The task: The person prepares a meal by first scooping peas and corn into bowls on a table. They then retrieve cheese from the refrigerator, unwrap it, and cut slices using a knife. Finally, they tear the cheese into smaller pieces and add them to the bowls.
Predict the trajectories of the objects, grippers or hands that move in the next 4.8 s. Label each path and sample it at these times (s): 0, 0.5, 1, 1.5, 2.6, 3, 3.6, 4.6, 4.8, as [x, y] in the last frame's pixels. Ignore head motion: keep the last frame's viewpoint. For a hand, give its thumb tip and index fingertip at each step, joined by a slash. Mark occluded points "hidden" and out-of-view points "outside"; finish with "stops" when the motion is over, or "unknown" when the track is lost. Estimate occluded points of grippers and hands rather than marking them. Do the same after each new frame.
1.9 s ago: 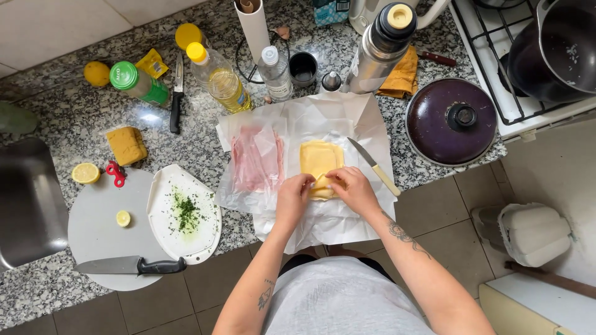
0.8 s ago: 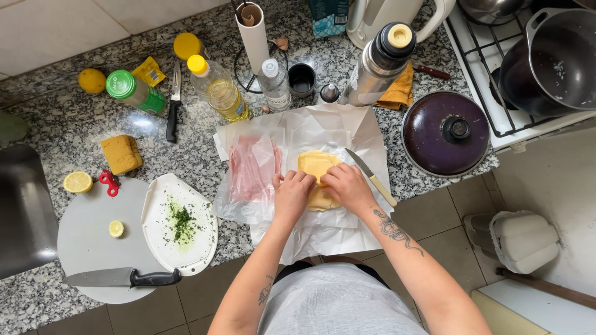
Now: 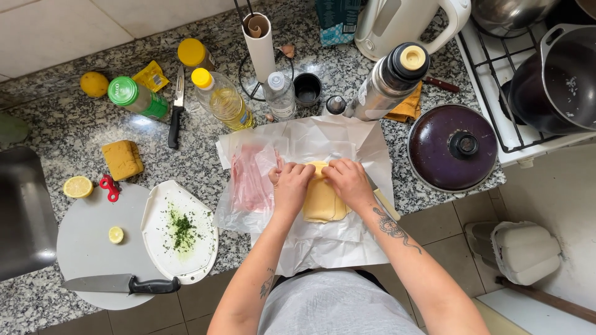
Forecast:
yellow cheese slice: [319, 169] [320, 162] [320, 159] [347, 165] [338, 206] [339, 206] [343, 201] [337, 192] [335, 196]
left hand: [313, 174]/[312, 173] [309, 166]/[309, 161] [306, 162]/[307, 160] [316, 214]/[316, 213] [318, 213]/[315, 212] [308, 213]/[311, 210] [318, 209]/[318, 208] [322, 202]/[322, 201] [321, 198]/[321, 198]
right hand: [326, 178]/[324, 170] [328, 164]/[327, 155] [324, 163]/[324, 154] [351, 173]/[351, 165] [339, 208]/[337, 202] [341, 206]/[339, 201] [344, 200]/[343, 197] stops

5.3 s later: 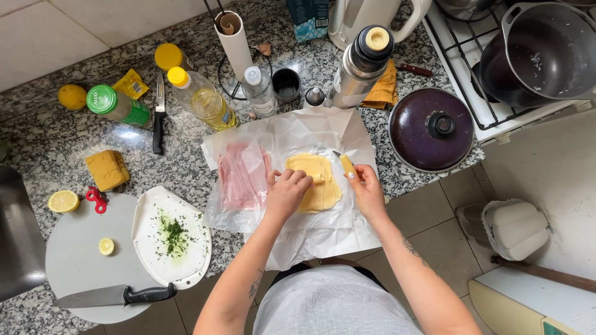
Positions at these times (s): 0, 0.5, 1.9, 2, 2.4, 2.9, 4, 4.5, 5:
small knife with cream handle: [357, 172] [357, 172] [357, 172] [357, 172] [357, 172] [351, 200] outside outside outside
yellow cheese slice: [348, 167] [356, 170] [316, 161] [312, 165] [305, 202] outside outside outside outside
yellow cheese slice: [308, 173] [311, 167] [308, 157] [305, 162] [300, 200] outside outside outside outside
left hand: [307, 184]/[308, 181] [310, 174]/[310, 170] [311, 157]/[310, 148] [304, 159]/[305, 151] [307, 201]/[299, 188] outside outside outside outside
right hand: [351, 173]/[352, 169] [359, 176]/[359, 172] [314, 169]/[319, 162] [309, 170]/[314, 164] [332, 197]/[332, 189] [363, 209]/[356, 197] outside outside outside

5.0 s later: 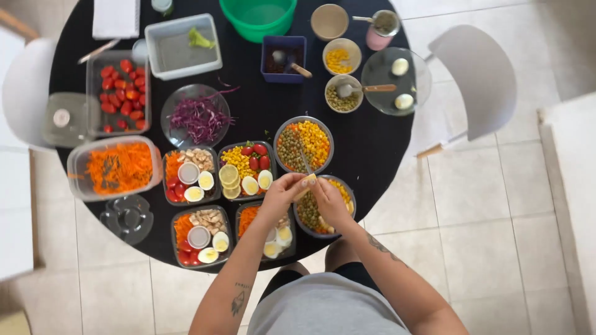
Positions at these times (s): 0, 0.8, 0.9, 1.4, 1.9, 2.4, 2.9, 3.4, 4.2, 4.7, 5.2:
yellow cheese slice: [305, 185] [309, 161] [310, 162] [312, 165] [311, 162] [311, 161] [310, 161] [312, 158] [315, 155] stops
yellow cheese slice: [302, 188] [306, 165] [307, 166] [310, 168] [309, 164] [307, 163] [307, 163] [308, 159] [312, 156] stops
left hand: [310, 181]/[309, 176] [310, 153]/[308, 155] [313, 155]/[310, 155] [312, 159]/[308, 157] [309, 155]/[306, 156] [313, 159]/[309, 159] [312, 160]/[309, 159] [313, 156]/[311, 157] [319, 151]/[314, 152] stops
right hand: [312, 178]/[312, 195] [310, 150]/[315, 171] [314, 149]/[319, 172] [316, 148]/[322, 170] [322, 146]/[325, 171] [316, 146]/[326, 168] [315, 149]/[323, 171] [317, 145]/[324, 169] [319, 145]/[324, 170] [323, 143]/[326, 168] [325, 144]/[327, 168]

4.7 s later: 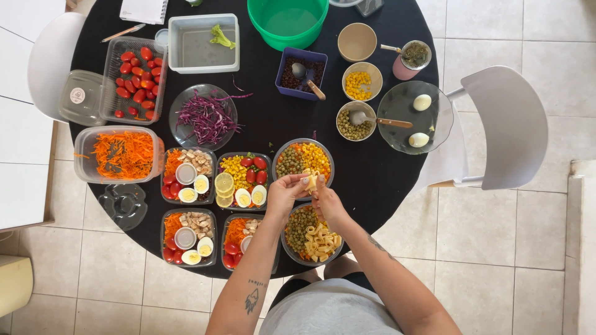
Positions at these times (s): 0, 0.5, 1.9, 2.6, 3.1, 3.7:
right hand: [318, 173]/[317, 198] [321, 173]/[319, 198] [325, 181]/[330, 178] [327, 170]/[330, 169] stops

